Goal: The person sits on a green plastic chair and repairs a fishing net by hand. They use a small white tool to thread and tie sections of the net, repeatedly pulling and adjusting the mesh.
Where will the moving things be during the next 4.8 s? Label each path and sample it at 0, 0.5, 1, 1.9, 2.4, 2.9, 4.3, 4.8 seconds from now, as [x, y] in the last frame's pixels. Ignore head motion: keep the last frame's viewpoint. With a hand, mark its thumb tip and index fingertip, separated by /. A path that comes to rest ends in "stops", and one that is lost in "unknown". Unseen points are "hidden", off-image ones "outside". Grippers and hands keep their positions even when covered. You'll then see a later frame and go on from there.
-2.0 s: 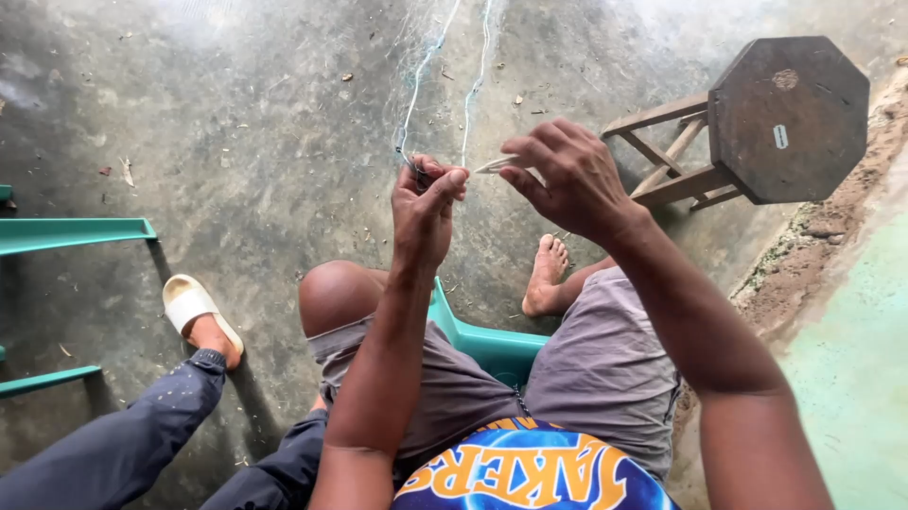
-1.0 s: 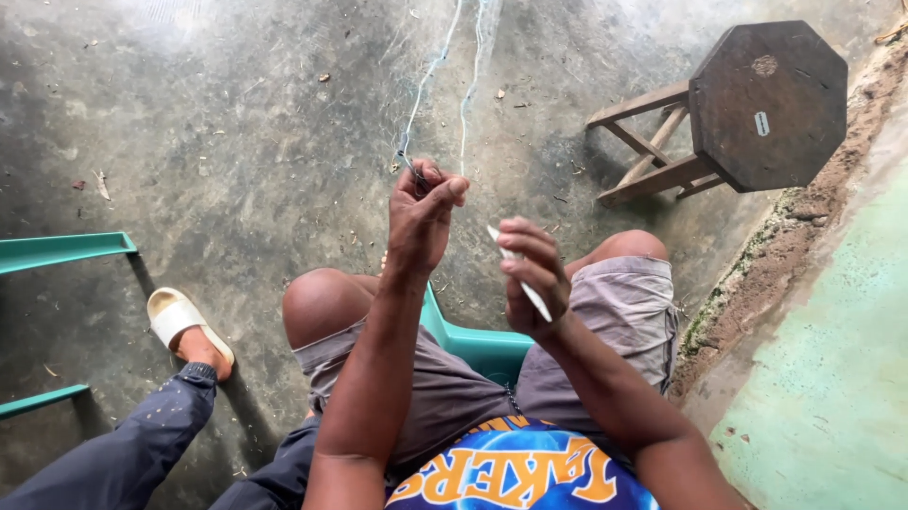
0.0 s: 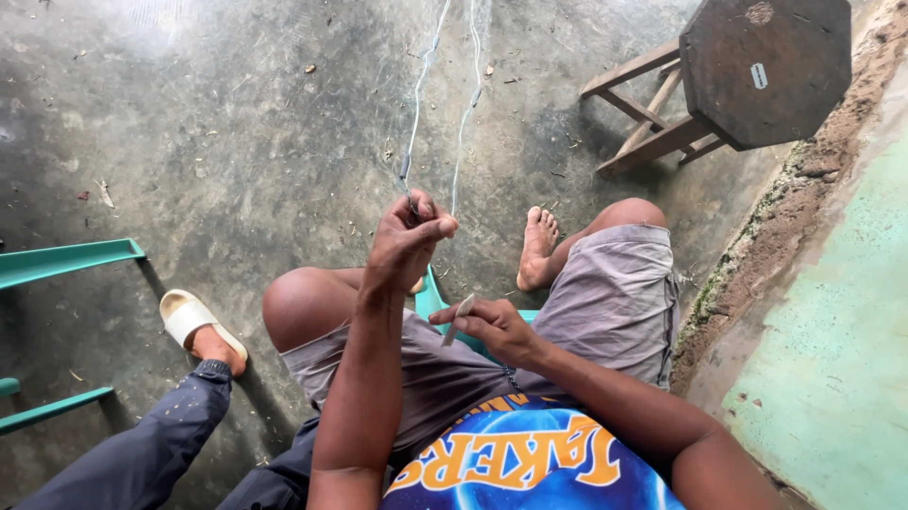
white netting needle: [458, 320] [517, 268] [534, 297] [377, 356] [453, 154] [426, 159] [469, 201] [450, 164]
fishing net with pale blue cords: [443, 113] [409, 109] [406, 103] [421, 107] [392, 106] [393, 100] [398, 80] [396, 78]
left hand: [451, 226]/[425, 212] [397, 197]/[390, 201] [421, 203]/[395, 202] [418, 210]/[413, 207] [397, 195]/[390, 196] [392, 193]/[387, 194] [391, 170]/[391, 173] [391, 168]/[389, 170]
right hand: [456, 320]/[441, 320] [514, 271]/[491, 264] [516, 313]/[485, 295] [383, 345]/[368, 338] [444, 167]/[453, 138] [418, 176]/[431, 150] [457, 214]/[448, 189] [444, 175]/[443, 152]

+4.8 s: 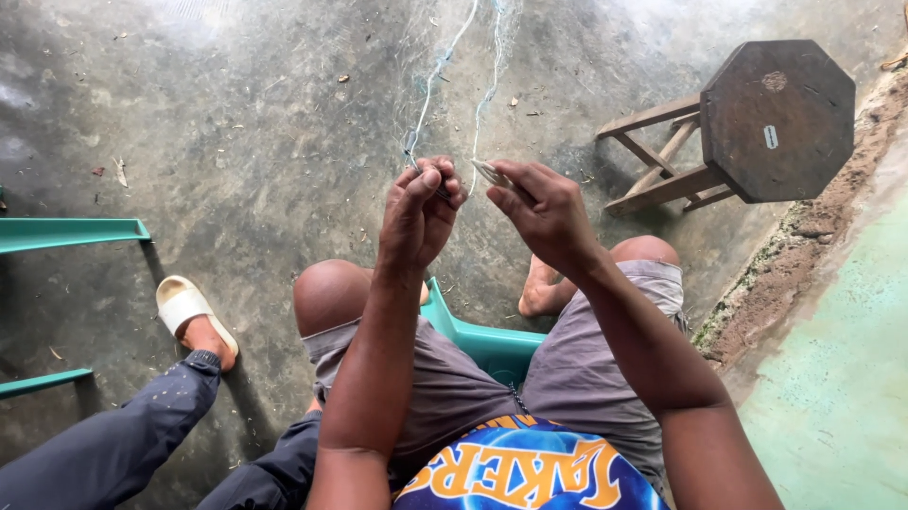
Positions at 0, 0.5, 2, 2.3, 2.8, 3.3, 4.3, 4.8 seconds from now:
white netting needle: [497, 177] [481, 174] [511, 239] [550, 192] [581, 114] [629, 94] [555, 206] [534, 216]
fishing net with pale blue cords: [454, 92] [454, 97] [464, 94] [473, 98] [464, 100] [459, 98] [494, 89] [500, 71]
left hand: [436, 176]/[433, 177] [438, 175]/[439, 177] [458, 175]/[455, 177] [470, 185]/[463, 182] [476, 189]/[464, 177] [483, 183]/[466, 181] [453, 165]/[446, 170] [452, 166]/[445, 176]
right hand: [490, 187]/[491, 165] [480, 181]/[473, 162] [516, 273]/[510, 248] [585, 174]/[560, 167] [597, 83]/[566, 87] [677, 8]/[660, 42] [574, 166]/[555, 176] [551, 183]/[531, 190]

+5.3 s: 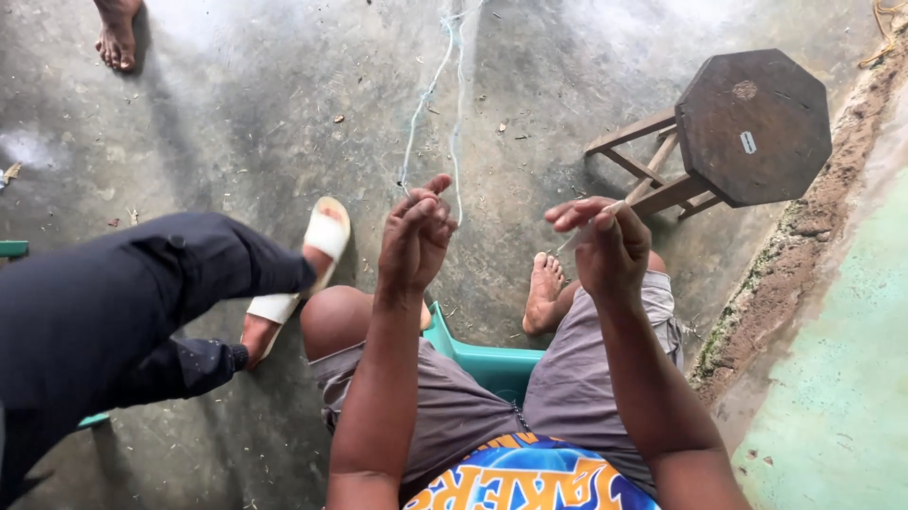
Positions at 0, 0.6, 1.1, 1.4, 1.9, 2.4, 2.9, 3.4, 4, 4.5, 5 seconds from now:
white netting needle: [589, 227] [493, 178] [482, 182] [474, 194] [436, 251] [517, 243] [494, 260] [483, 229] [485, 218] [498, 220] [510, 202]
fishing net with pale blue cords: [440, 113] [445, 106] [439, 111] [444, 118] [446, 114] [455, 120] [448, 124] [449, 131] [452, 130] [447, 118] [439, 129]
left hand: [434, 202]/[433, 198] [424, 212]/[427, 215] [429, 212]/[429, 214] [432, 214]/[433, 213] [441, 214]/[440, 212] [441, 211]/[441, 210] [440, 212]/[441, 211] [443, 215]/[444, 214] [444, 214]/[444, 215] [445, 217]/[443, 217] [439, 211]/[439, 212]
right hand: [611, 215]/[577, 208] [498, 188]/[492, 165] [496, 181]/[491, 179] [490, 191]/[491, 184] [447, 241]/[441, 229] [530, 245]/[524, 233] [494, 250]/[490, 233] [487, 237]/[485, 228] [490, 225]/[488, 218] [497, 227]/[499, 213] [510, 201]/[507, 190]

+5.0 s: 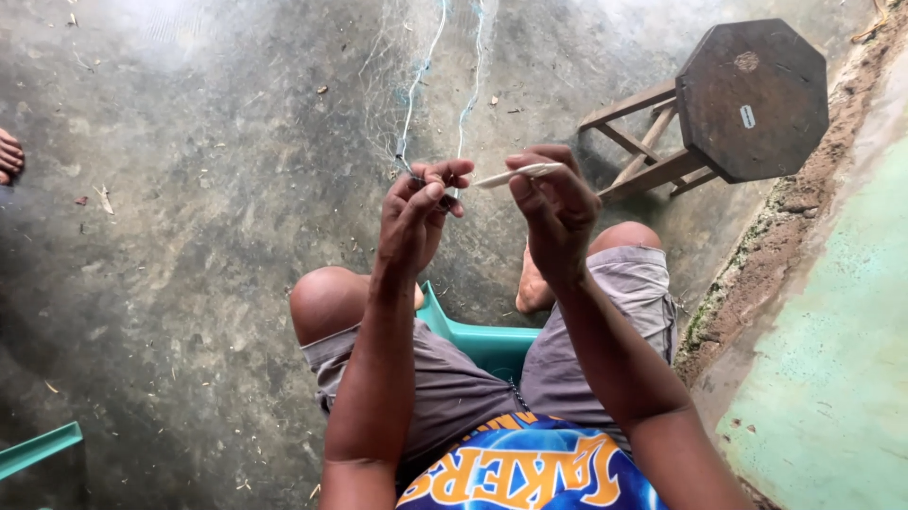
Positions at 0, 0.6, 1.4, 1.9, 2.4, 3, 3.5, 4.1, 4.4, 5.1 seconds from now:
white netting needle: [516, 174] [568, 152] [594, 213] [554, 294] [593, 270] [566, 272] [540, 232] [282, 158] [358, 205] [476, 181]
fishing net with pale blue cords: [437, 96] [434, 120] [431, 133] [437, 147] [432, 148] [425, 140] [411, 111] [432, 61] [429, 78] [429, 106]
left hand: [438, 186]/[438, 187] [446, 191]/[440, 189] [446, 199]/[440, 195] [450, 213]/[447, 210] [457, 223]/[443, 204] [461, 217]/[438, 204] [425, 196]/[408, 188] [431, 200]/[406, 165] [419, 192]/[404, 173] [439, 183]/[418, 171]
right hand: [517, 174]/[513, 162] [572, 152]/[564, 151] [607, 215]/[586, 207] [565, 296]/[544, 286] [615, 273]/[586, 262] [580, 272]/[558, 265] [549, 233]/[533, 225] [309, 177]/[309, 183] [355, 216]/[353, 211] [470, 189]/[478, 176]

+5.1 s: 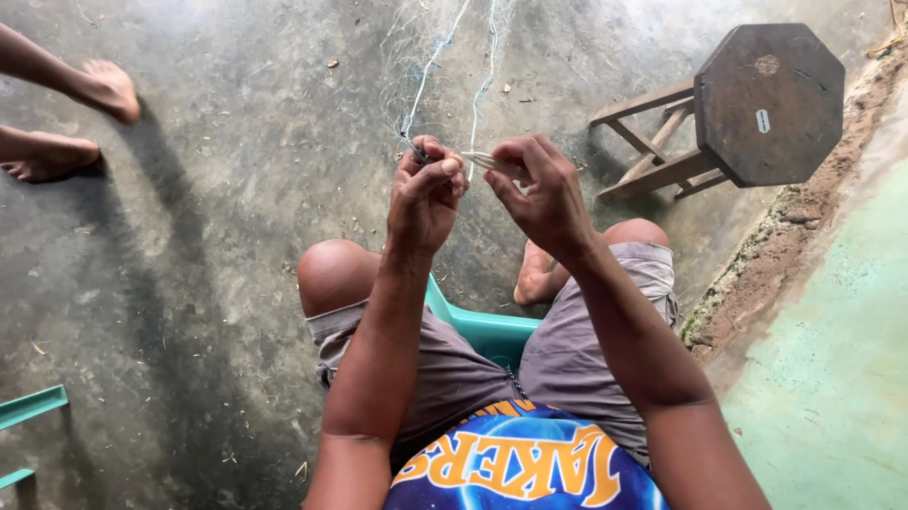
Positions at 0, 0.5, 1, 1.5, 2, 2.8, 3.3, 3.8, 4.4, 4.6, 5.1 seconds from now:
white netting needle: [494, 163] [485, 167] [478, 166] [472, 156] [502, 162] [481, 167] [478, 165] [454, 164] [513, 228] [514, 263] [483, 325]
fishing net with pale blue cords: [451, 82] [441, 88] [439, 85] [439, 86] [435, 87] [437, 90] [446, 86] [445, 66] [437, 57] [449, 62] [453, 81]
right hand: [487, 171]/[496, 157] [474, 172]/[485, 157] [461, 172]/[473, 156] [453, 162]/[465, 133] [491, 168]/[500, 144] [477, 172]/[477, 158] [467, 171]/[469, 155] [425, 188]/[451, 131] [501, 246]/[507, 218] [495, 256]/[490, 237] [467, 317]/[458, 305]

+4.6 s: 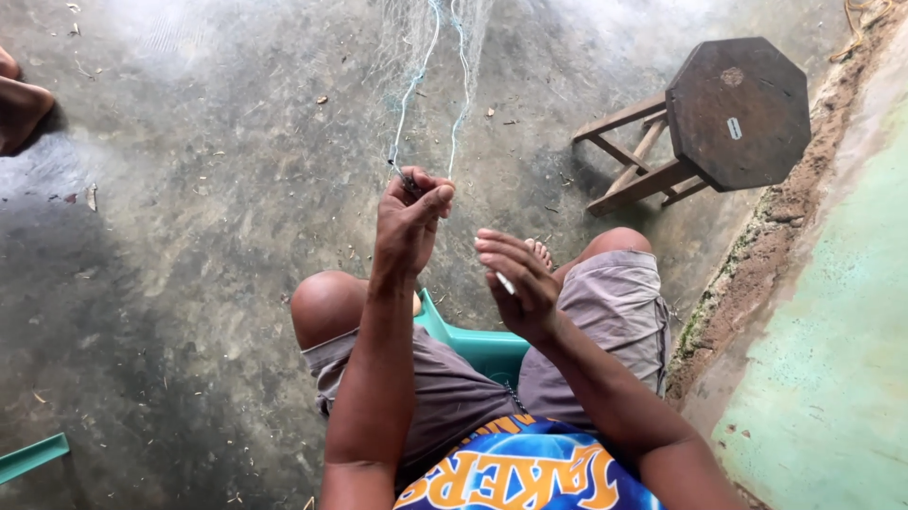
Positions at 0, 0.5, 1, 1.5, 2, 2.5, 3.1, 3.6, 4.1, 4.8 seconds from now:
white netting needle: [504, 280] [479, 343] [477, 341] [593, 273] [507, 183] [585, 231] [624, 239] hidden hidden hidden
fishing net with pale blue cords: [431, 96] [436, 114] [434, 115] [479, 80] [594, 84] [563, 89] [625, 97] [644, 141] [579, 142] [529, 152]
small razor blade: [733, 127] [733, 127] [733, 127] [733, 127] [733, 127] [709, 133] hidden hidden [550, 211] [549, 212]
left hand: [450, 190]/[426, 182] [449, 194]/[428, 189] [454, 195]/[423, 190] [457, 204]/[425, 203] [528, 235]/[502, 230] [502, 237]/[474, 247] [586, 220]/[567, 233] [598, 241]/[586, 248] [556, 255]/[540, 258] [540, 241]/[522, 244]
right hand: [485, 275]/[480, 257] [463, 336]/[453, 325] [465, 341]/[453, 340] [593, 274]/[577, 265] [706, 148]/[711, 145] [684, 147]/[706, 132] [703, 158]/[710, 149] [501, 261]/[498, 242] [560, 204]/[565, 197] [551, 224]/[552, 212]

